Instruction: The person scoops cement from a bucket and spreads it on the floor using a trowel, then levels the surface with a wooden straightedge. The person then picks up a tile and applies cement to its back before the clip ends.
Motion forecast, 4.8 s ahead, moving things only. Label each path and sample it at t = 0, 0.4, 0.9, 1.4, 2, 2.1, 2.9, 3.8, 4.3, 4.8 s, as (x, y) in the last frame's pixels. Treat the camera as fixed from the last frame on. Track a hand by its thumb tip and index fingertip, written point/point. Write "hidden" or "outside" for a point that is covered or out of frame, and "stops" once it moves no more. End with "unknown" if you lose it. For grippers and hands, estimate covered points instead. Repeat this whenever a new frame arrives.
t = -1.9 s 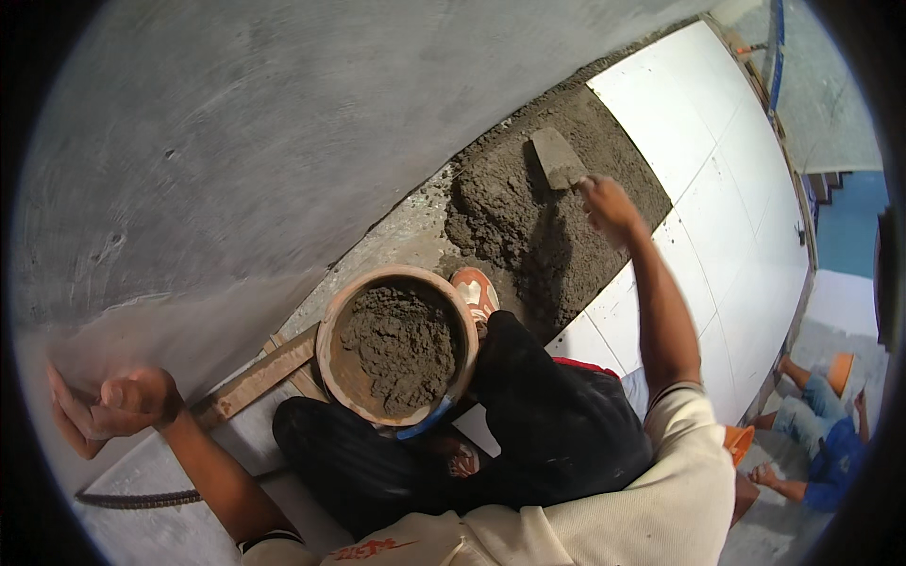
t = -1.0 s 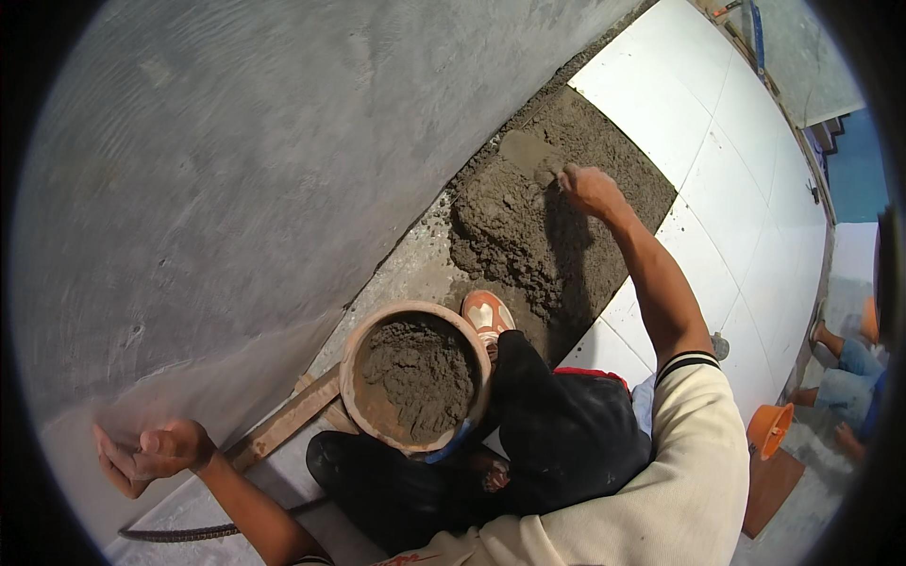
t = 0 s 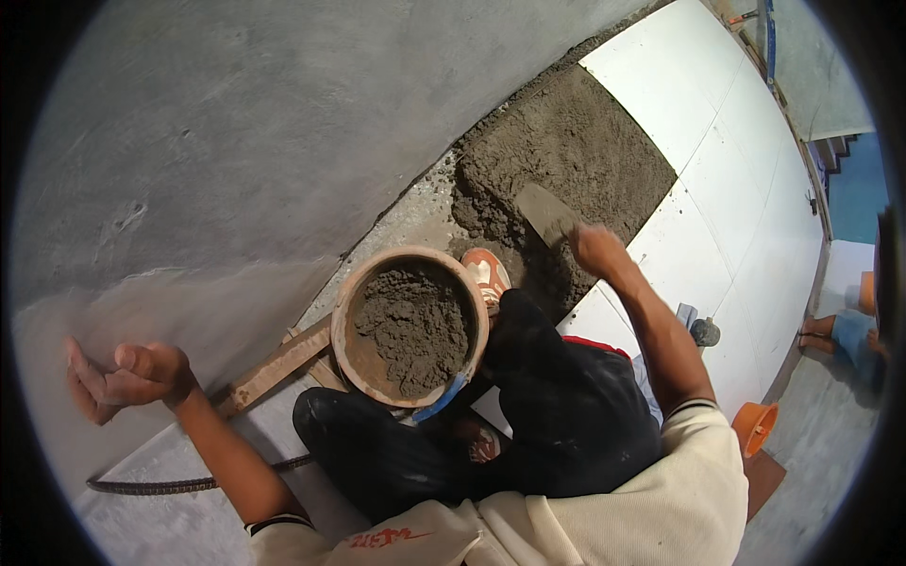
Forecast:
metal trowel with wooden handle: (553, 221) (509, 191) (561, 198) (534, 203) (526, 200) (545, 162) (576, 223) (551, 221) (519, 205) (549, 163)
left hand: (116, 352)/(85, 342) (120, 332)/(91, 324) (117, 339)/(78, 323) (118, 345)/(89, 335) (116, 341)/(75, 334) (115, 342)/(77, 332) (113, 330)/(70, 316) (105, 325)/(63, 314) (114, 318)/(72, 310) (103, 337)/(68, 338)
right hand: (572, 232)/(579, 238) (518, 224)/(529, 227) (582, 207)/(590, 231) (555, 216)/(559, 229) (544, 206)/(552, 224) (557, 173)/(560, 203) (584, 240)/(583, 262) (548, 250)/(555, 258) (523, 231)/(524, 238) (563, 186)/(568, 185)

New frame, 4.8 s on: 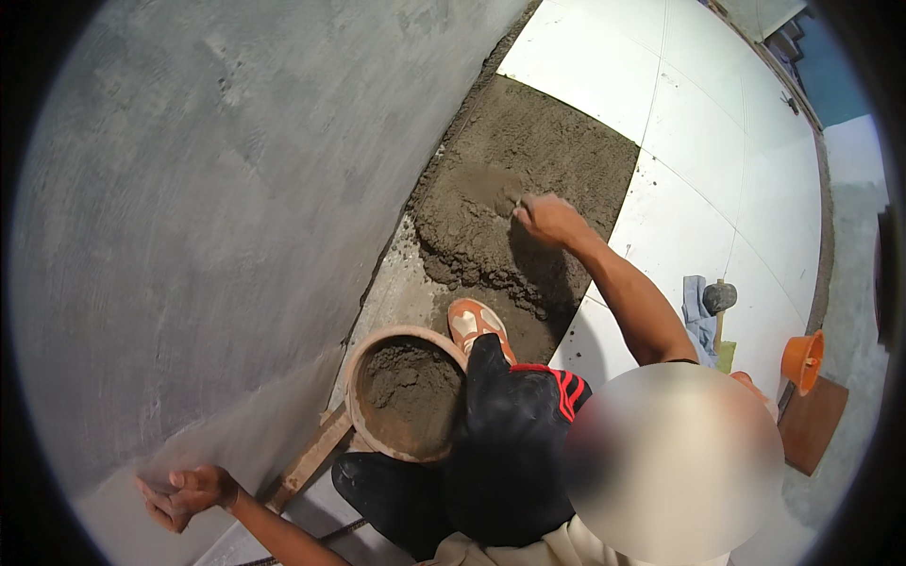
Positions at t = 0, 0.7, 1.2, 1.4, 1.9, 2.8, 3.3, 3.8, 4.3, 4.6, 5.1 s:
metal trowel with wooden handle: (498, 192) (590, 152) (607, 171) (624, 158) (535, 87) (614, 130) (635, 153) (648, 156) (635, 155) (551, 115) (514, 99)
left hand: (166, 474)/(140, 480) (173, 480)/(145, 488) (168, 475)/(141, 484) (169, 484)/(142, 487) (169, 487)/(142, 487) (168, 489)/(153, 493) (172, 497)/(144, 503) (173, 493)/(145, 492) (175, 501)/(147, 499) stops
right hand: (518, 211)/(526, 205) (579, 155)/(567, 165) (615, 180)/(606, 194) (620, 180)/(629, 182) (555, 91)/(565, 89) (639, 134)/(645, 134) (659, 157)/(666, 163) (664, 164)/(677, 179) (641, 159)/(657, 177) (571, 127)/(586, 134) (521, 117)/(526, 121)

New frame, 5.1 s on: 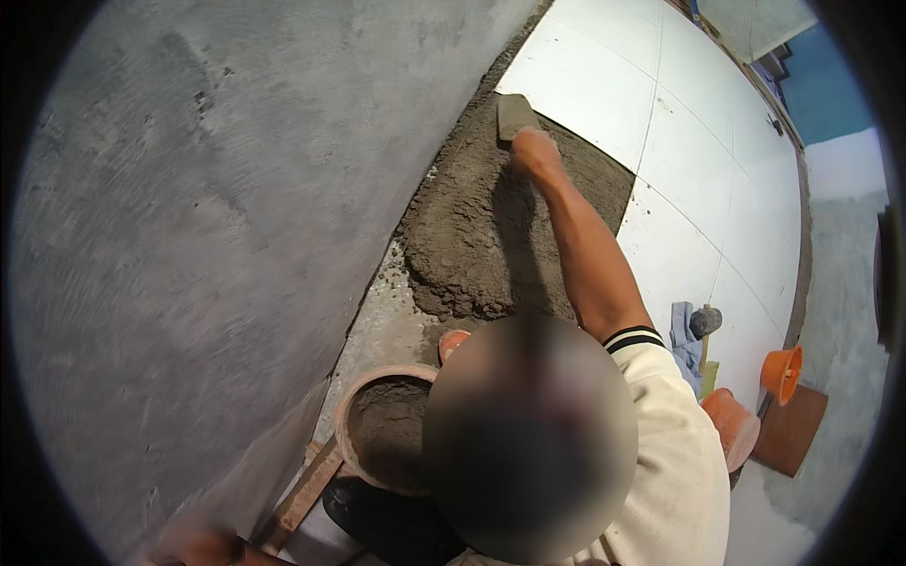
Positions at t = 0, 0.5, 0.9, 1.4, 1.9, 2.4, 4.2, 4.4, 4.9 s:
metal trowel with wooden handle: (518, 122) (528, 132) (588, 119) (530, 129) (542, 144) (590, 179) (606, 257) (630, 223) (598, 232)
left hand: (184, 557)/(153, 562) (187, 560)/(157, 560) (175, 528)/(155, 552) (174, 539)/(151, 553) (173, 540)/(148, 547) (169, 538)/(146, 549) (170, 546)/(145, 550) (171, 538)/(145, 545) (160, 547)/(139, 551)
right hand: (525, 141)/(528, 146) (522, 153)/(526, 162) (508, 179)/(516, 168) (500, 137)/(506, 146) (527, 160)/(535, 168) (583, 190)/(576, 199) (615, 273)/(612, 290) (640, 254)/(635, 262) (620, 250)/(618, 262)

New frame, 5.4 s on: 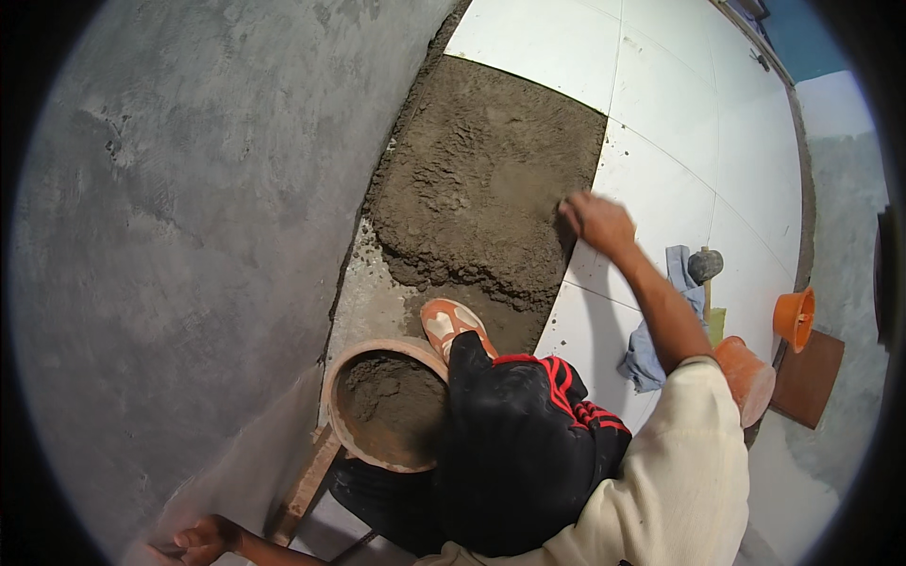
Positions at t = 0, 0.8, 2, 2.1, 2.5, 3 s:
metal trowel with wooden handle: (535, 194) (554, 185) (575, 308) (623, 329) hidden hidden
wooden straightedge: (309, 481) (309, 481) (309, 481) (309, 481) (309, 481) (283, 496)
left hand: (174, 536)/(152, 549) (175, 538)/(156, 548) (179, 533)/(164, 557) (179, 523)/(157, 544) (302, 519)/(301, 512) (283, 522)/(280, 518)
right hand: (565, 210)/(577, 206) (584, 195)/(588, 198) (591, 335)/(603, 331) (620, 335)/(628, 333) (606, 307)/(612, 305) (473, 310)/(480, 305)

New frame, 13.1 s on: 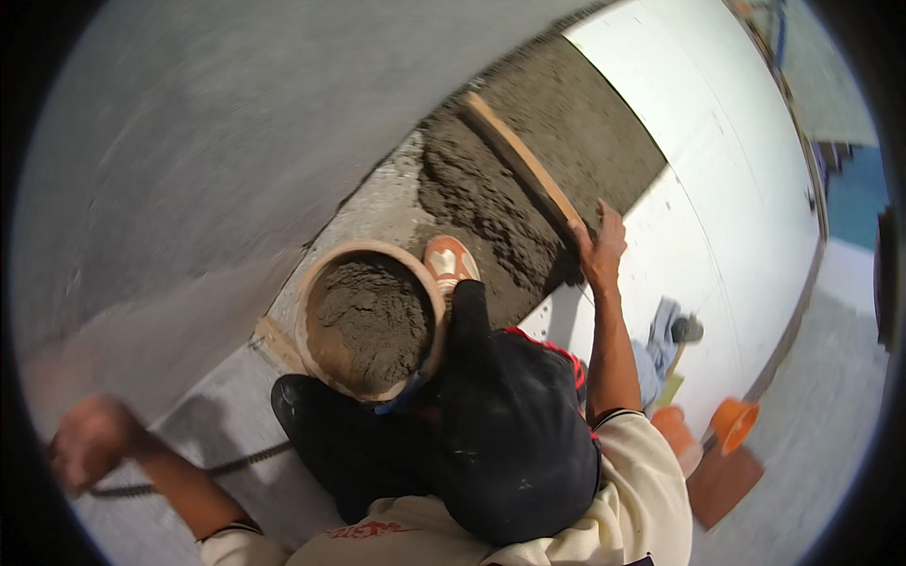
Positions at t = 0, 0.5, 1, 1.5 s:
wooden straightedge: (527, 167) (540, 191) (562, 163) (535, 198)
right hand: (576, 225)/(600, 206) (587, 277)/(599, 262) (616, 243)/(627, 228) (595, 277)/(604, 260)

